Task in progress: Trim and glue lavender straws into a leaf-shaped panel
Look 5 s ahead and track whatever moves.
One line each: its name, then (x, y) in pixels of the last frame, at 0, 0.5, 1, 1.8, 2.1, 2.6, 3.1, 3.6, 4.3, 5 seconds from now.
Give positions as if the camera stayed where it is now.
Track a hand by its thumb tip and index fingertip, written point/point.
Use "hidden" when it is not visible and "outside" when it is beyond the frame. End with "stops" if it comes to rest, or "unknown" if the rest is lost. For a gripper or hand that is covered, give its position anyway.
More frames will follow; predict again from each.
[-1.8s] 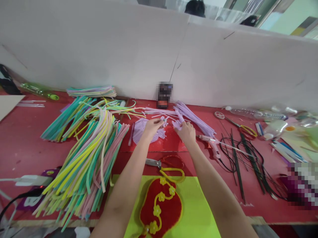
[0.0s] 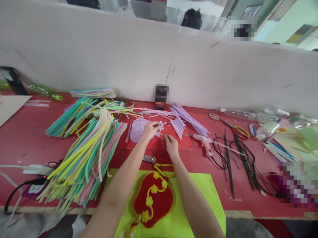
lavender leaf-shaped panel: (142, 130) (142, 130) (143, 131) (145, 129) (153, 131) (156, 130) (152, 137) (153, 141) (164, 134) (159, 137)
left hand: (163, 126)/(162, 127) (145, 125)/(151, 136) (153, 140)/(155, 131) (148, 130)/(148, 128) (156, 137)/(158, 134) (139, 125)/(138, 121) (145, 129)/(145, 127) (149, 132)/(147, 128) (154, 138)/(154, 129) (153, 137)/(151, 135)
right hand: (165, 135)/(162, 137) (163, 135)/(160, 138) (163, 135)/(160, 138) (167, 134)/(166, 135) (168, 133)/(162, 136) (163, 138)/(164, 134) (161, 139)/(158, 137) (161, 142)/(159, 140) (174, 135)/(178, 127) (188, 134)/(188, 133)

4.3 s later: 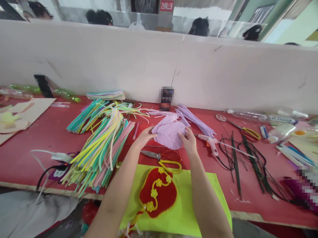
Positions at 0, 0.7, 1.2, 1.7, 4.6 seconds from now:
lavender leaf-shaped panel: (169, 132) (164, 135) (163, 136) (164, 136) (166, 131)
scissors with red and yellow handles: (164, 159) (164, 159) (164, 159) (163, 158) (183, 133)
left hand: (159, 135)/(160, 127) (158, 134)/(157, 133) (153, 133)/(153, 132) (152, 134)/(152, 130) (158, 136)/(156, 136)
right hand: (179, 133)/(182, 126) (192, 133)/(192, 133) (185, 137)/(184, 136) (170, 164)/(167, 157) (179, 134)/(178, 138)

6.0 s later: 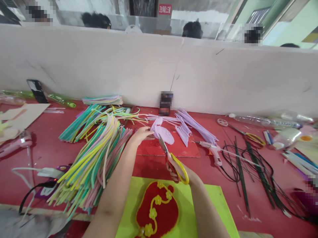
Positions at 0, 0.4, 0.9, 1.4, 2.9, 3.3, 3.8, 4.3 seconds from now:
right hand: (167, 154)/(169, 169) (166, 155)/(167, 169) (166, 153)/(166, 168) (166, 154)/(165, 169) (160, 155)/(169, 166) (166, 153)/(164, 168) (160, 153)/(166, 167) (158, 155)/(166, 168)

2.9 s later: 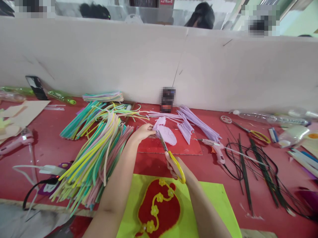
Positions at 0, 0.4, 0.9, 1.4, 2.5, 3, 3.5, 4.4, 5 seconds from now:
scissors with red and yellow handles: (168, 155) (169, 153) (167, 153) (166, 154) (165, 155) (164, 153) stops
left hand: (157, 132)/(157, 129) (158, 134)/(158, 131) (157, 134)/(157, 130) (158, 135)/(157, 132) (156, 136)/(155, 137) stops
right hand: (162, 153)/(170, 164) (168, 151)/(166, 166) (162, 151)/(168, 165) (160, 152)/(167, 166) (166, 149)/(161, 166) (161, 149)/(163, 164) (158, 149)/(164, 163) (160, 148)/(160, 164) (158, 147)/(161, 165)

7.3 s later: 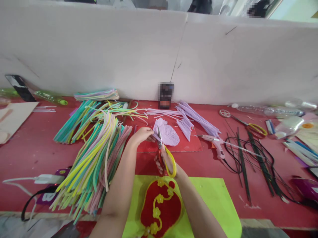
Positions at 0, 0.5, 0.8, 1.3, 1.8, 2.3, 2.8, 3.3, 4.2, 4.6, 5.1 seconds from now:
scissors with red and yellow handles: (162, 150) (162, 151) (163, 152) (162, 151) (162, 151) (163, 150) (163, 150) (163, 149) (163, 150) (169, 153) (189, 143)
right hand: (162, 144)/(156, 160) (162, 145)/(156, 161) (162, 145)/(156, 162) (161, 145)/(156, 162) (159, 145)/(157, 161) (163, 145)/(155, 161) (162, 142)/(157, 158) (162, 143)/(156, 157) (164, 142)/(153, 158) (170, 145)/(164, 165) (187, 138)/(181, 150)

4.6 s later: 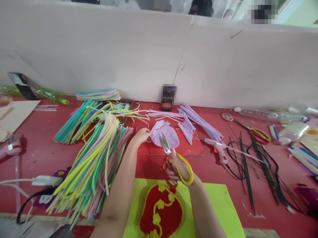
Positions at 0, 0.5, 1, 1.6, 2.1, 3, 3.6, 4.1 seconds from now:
lavender leaf-shaped panel: (165, 136) (165, 135) (163, 133) (172, 139) (163, 143) (166, 146) stops
scissors with red and yellow handles: (171, 157) (192, 147) (200, 147) (210, 147) (200, 143) (188, 133) (187, 136) (186, 138)
left hand: (151, 134)/(152, 134) (153, 138)/(152, 136) (154, 131)/(152, 130) (164, 129)/(165, 124) (158, 134)/(161, 131) (165, 138)/(164, 136) (166, 132)/(165, 133) (170, 137)/(170, 136)
right hand: (172, 149)/(166, 169) (190, 141)/(183, 154) (200, 142)/(190, 152) (211, 142)/(198, 152) (188, 144)/(188, 147) (176, 137)/(179, 137) (177, 139)/(181, 141) (178, 139)/(181, 142)

